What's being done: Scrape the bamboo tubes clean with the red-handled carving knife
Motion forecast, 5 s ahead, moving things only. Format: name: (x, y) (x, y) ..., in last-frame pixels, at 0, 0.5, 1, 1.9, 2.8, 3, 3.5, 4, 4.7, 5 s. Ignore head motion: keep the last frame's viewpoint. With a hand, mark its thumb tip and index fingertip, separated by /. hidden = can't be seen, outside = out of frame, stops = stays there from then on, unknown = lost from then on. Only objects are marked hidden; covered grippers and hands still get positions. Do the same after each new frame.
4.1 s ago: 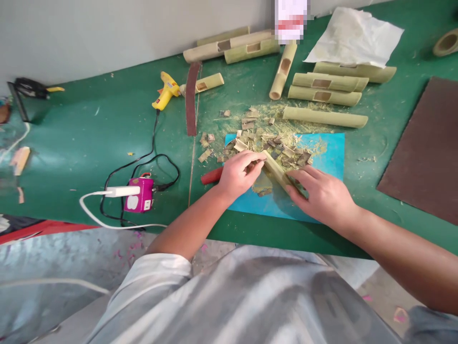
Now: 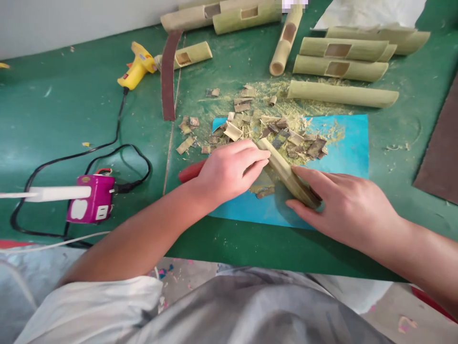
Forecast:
short green bamboo tube: (288, 174) (287, 173) (285, 168) (283, 169) (279, 165) stops
left hand: (267, 162)/(271, 160) (275, 172)/(279, 169) (268, 166)/(275, 163) (266, 162)/(273, 160) (272, 170)/(277, 169) (275, 176)/(278, 173) (278, 182)/(278, 180) (279, 185)/(280, 183) (281, 188)/(281, 186) (284, 195)/(281, 194)
right hand: (295, 197)/(296, 177) (296, 197)/(300, 186) (298, 197)/(297, 172) (296, 201)/(287, 166) (292, 200)/(285, 166) (292, 199)/(287, 159) (291, 200)/(285, 159) (289, 201)/(282, 165) (290, 201)/(278, 168) (291, 200)/(279, 168)

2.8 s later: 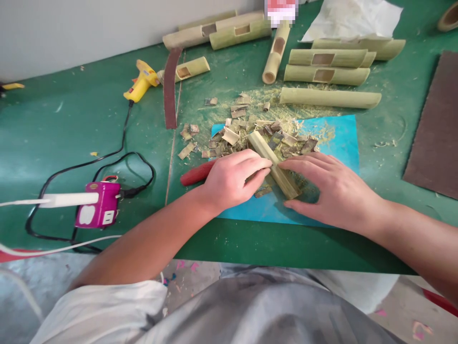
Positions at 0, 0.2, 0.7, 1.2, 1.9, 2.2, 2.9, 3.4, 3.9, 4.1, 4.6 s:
left hand: (267, 170)/(273, 169) (270, 175)/(274, 173) (273, 181)/(274, 179) (275, 183)/(275, 182) (277, 187)/(277, 185) (279, 193)/(277, 193) (274, 181)/(275, 178) (275, 185)/(278, 180) (278, 188)/(278, 187) stops

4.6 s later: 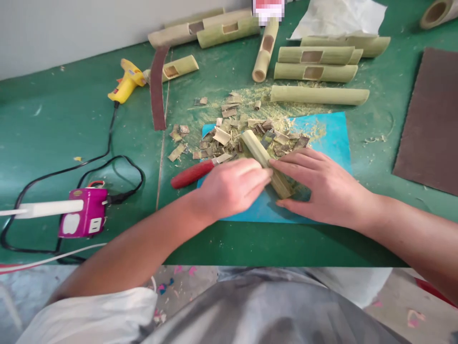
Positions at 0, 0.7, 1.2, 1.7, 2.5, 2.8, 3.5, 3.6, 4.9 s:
small dark piece of sandpaper: hidden hidden (259, 172) (258, 177) (256, 185) (256, 182) (255, 175) hidden hidden
left hand: (271, 189)/(273, 188) (266, 180)/(269, 173) (258, 171)/(266, 168) (256, 170)/(263, 173) (266, 181)/(270, 178) (262, 180)/(265, 177) (262, 173)/(264, 168) (262, 175)/(267, 168) (264, 177)/(265, 166)

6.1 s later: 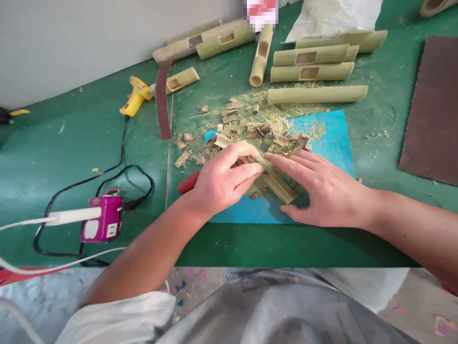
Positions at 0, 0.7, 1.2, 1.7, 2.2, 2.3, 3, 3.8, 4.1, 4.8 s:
short green bamboo tube: (269, 174) (267, 160) (266, 163) (260, 167) stops
left hand: (258, 173)/(265, 172) (252, 164)/(258, 163) (249, 166)/(257, 166) (254, 174)/(258, 171) (259, 174)/(260, 174) (259, 173)/(261, 175) (261, 172)/(260, 175) (261, 173)/(261, 176) (262, 173)/(262, 176) (255, 170)/(262, 168)
right hand: (285, 202)/(264, 157) (292, 179)/(279, 160) (292, 186)/(274, 167) (289, 191)/(271, 172) (287, 192)/(269, 173) (286, 193)/(269, 174) (284, 195)/(268, 174) (284, 194)/(267, 175) (284, 195)/(267, 174) (286, 190)/(269, 172)

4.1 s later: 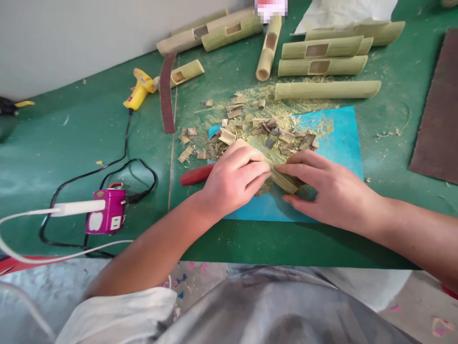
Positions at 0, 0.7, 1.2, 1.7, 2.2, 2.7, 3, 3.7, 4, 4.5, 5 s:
small dark piece of sandpaper: hidden (252, 170) (251, 158) (252, 158) (253, 159) (258, 161) (258, 161) hidden hidden hidden (255, 162)
left hand: (267, 169)/(266, 173) (259, 166)/(267, 165) (251, 152)/(255, 156) (251, 153)/(254, 158) (252, 156)/(255, 158) (256, 158)/(259, 160) (258, 158)/(260, 162) (261, 161)/(264, 166) (263, 163)/(265, 167) (265, 164)/(268, 168) (262, 162)/(263, 167)
right hand: (288, 192)/(272, 171) (291, 188)/(274, 169) (295, 183)/(280, 165) stops

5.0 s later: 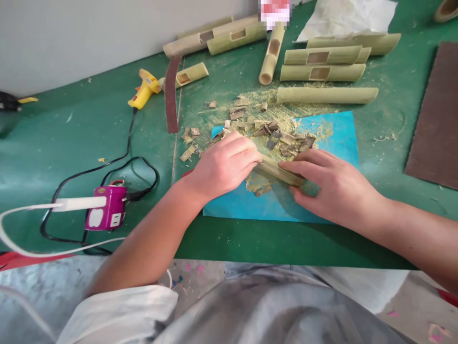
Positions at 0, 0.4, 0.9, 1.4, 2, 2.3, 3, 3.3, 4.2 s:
short green bamboo tube: (268, 164) (270, 163) (279, 155) (273, 160) stops
small dark piece of sandpaper: (258, 162) (262, 161) (244, 144) hidden hidden hidden hidden hidden hidden
left hand: (264, 162)/(265, 168) (267, 162)/(269, 164) (247, 147)/(246, 146) (254, 149)/(257, 146) (267, 162)/(270, 160) (269, 167)/(270, 166) (272, 175)/(276, 170) stops
right hand: (296, 184)/(280, 168) (296, 185)/(282, 166) (301, 177)/(291, 161) (289, 190)/(281, 168) (289, 190)/(281, 170) (289, 190)/(284, 171) (290, 190)/(284, 174) (289, 191)/(284, 171) (289, 190)/(283, 169)

